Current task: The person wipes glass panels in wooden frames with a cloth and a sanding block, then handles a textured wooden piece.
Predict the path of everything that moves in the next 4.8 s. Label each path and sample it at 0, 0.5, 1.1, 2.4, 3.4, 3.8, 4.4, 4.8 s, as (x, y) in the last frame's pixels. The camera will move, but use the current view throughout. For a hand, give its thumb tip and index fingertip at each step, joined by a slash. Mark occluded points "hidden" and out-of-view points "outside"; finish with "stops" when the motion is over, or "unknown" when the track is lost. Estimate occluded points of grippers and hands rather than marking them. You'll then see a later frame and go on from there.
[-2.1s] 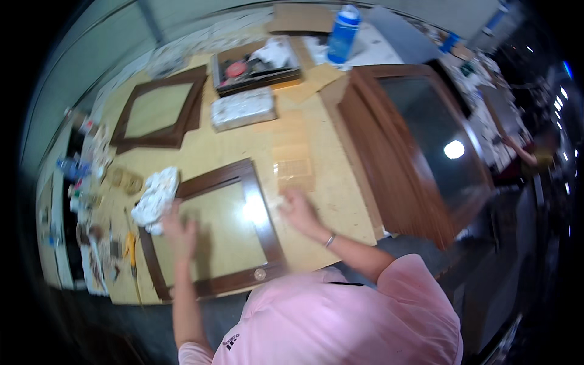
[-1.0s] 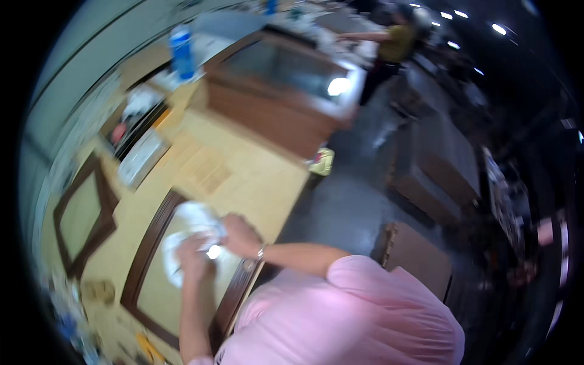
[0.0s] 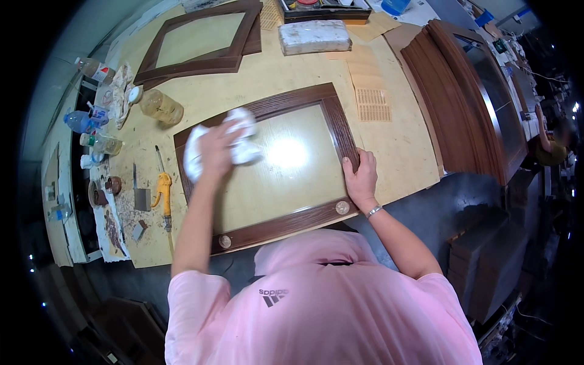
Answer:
white cloth: (224, 141) (278, 197) (334, 192) (266, 200) (203, 203) (285, 154) (291, 131) (294, 128)
left hand: (229, 141)/(241, 131) (274, 216)/(291, 213) (328, 202)/(349, 192) (304, 215)/(313, 199) (238, 198)/(232, 184) (295, 141)/(294, 119) (332, 145)/(326, 119) (330, 142)/(329, 119)

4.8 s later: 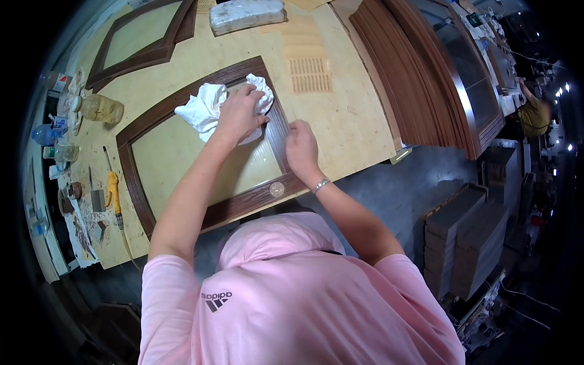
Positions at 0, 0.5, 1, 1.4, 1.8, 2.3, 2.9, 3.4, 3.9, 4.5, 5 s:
white cloth: (219, 109) (221, 108) (220, 108) (221, 108) (231, 138) (223, 191) (161, 220) (145, 159) (201, 190) (216, 180) (201, 179)
gray sanding block: (96, 232) (96, 232) (96, 232) (96, 232) (96, 232) (96, 232) (96, 232) (96, 232) (96, 232) (98, 231) (108, 198)
wood-framed glass cabinet door: (208, 153) (208, 150) (209, 150) (208, 150) (206, 150) (216, 147) (211, 150) (224, 152) (228, 154) (224, 148) (221, 151)
left hand: (264, 119)/(262, 94) (263, 119)/(260, 94) (264, 121)/(261, 94) (264, 121)/(262, 94) (262, 169)/(274, 148) (232, 220)/(241, 207) (167, 238)/(163, 223) (157, 162)/(158, 149) (187, 183)/(188, 168) (104, 225)/(94, 218) (121, 202)/(111, 192)
right hand: (293, 133)/(292, 128) (292, 133)/(291, 128) (292, 132)/(291, 128) (292, 133)/(292, 128) (293, 131)/(292, 127) (300, 130)/(298, 123) (252, 211)/(235, 199) (257, 209)/(247, 202) (263, 209)/(253, 200) (260, 211)/(251, 194) (214, 198)/(210, 178)

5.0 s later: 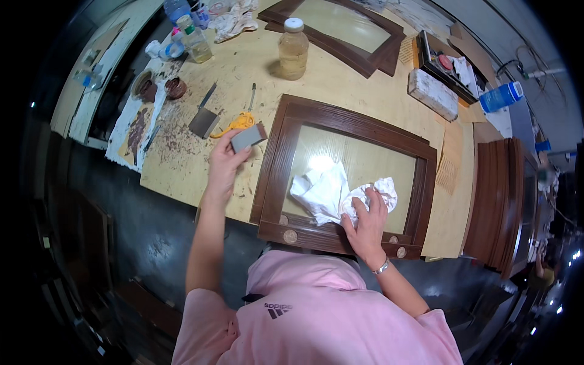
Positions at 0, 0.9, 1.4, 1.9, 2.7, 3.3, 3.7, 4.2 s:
white cloth: (339, 194) (349, 201) (350, 203) (352, 199) (256, 216) (372, 286) (354, 312) (404, 254)
gray sanding block: (247, 138) (280, 113) (264, 161) (258, 212) (211, 220) (308, 256) (329, 256) (304, 168)
wood-framed glass cabinet door: (350, 179) (354, 191) (356, 194) (359, 187) (354, 184) (355, 190) stops
left hand: (249, 151)/(243, 132) (279, 111)/(285, 93) (261, 155)/(269, 138) (253, 212)/(262, 193) (210, 223)/(201, 203) (296, 254)/(312, 250) (319, 252)/(335, 246) (299, 164)/(303, 154)
right hand: (347, 218)/(356, 201) (351, 222)/(364, 212) (352, 222)/(364, 212) (355, 220)/(366, 210) (270, 243)/(274, 238) (370, 301)/(377, 301) (352, 313)/(357, 315) (384, 265)/(391, 258)

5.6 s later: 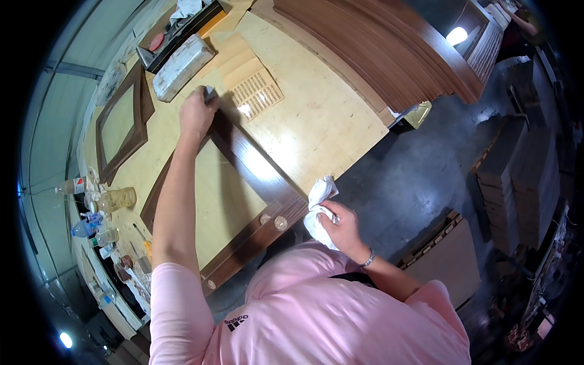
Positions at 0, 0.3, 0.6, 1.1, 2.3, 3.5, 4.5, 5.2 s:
white cloth: (321, 213) (323, 212) (326, 208) (284, 179) (215, 148) (212, 131) (155, 198) (158, 189)
gray sanding block: (209, 94) (238, 111) (201, 111) (201, 95) (140, 230) (145, 260) (143, 285) (143, 285)
wood-framed glass cabinet door: (219, 201) (222, 196) (222, 197) (209, 202) (215, 207) (224, 204) (209, 210) (210, 207)
left hand: (220, 101)/(211, 97) (244, 117)/(235, 111) (198, 109)/(193, 108) (212, 96)/(205, 100) (144, 225)/(143, 223) (141, 258)/(145, 258) (198, 246)/(178, 234) (197, 243)/(179, 232)
right hand: (321, 214)/(322, 203) (323, 213)/(325, 203) (323, 209)/(323, 201) (282, 191)/(281, 184) (207, 139)/(211, 131) (197, 147)/(200, 134) (161, 215)/(154, 215) (162, 204)/(155, 204)

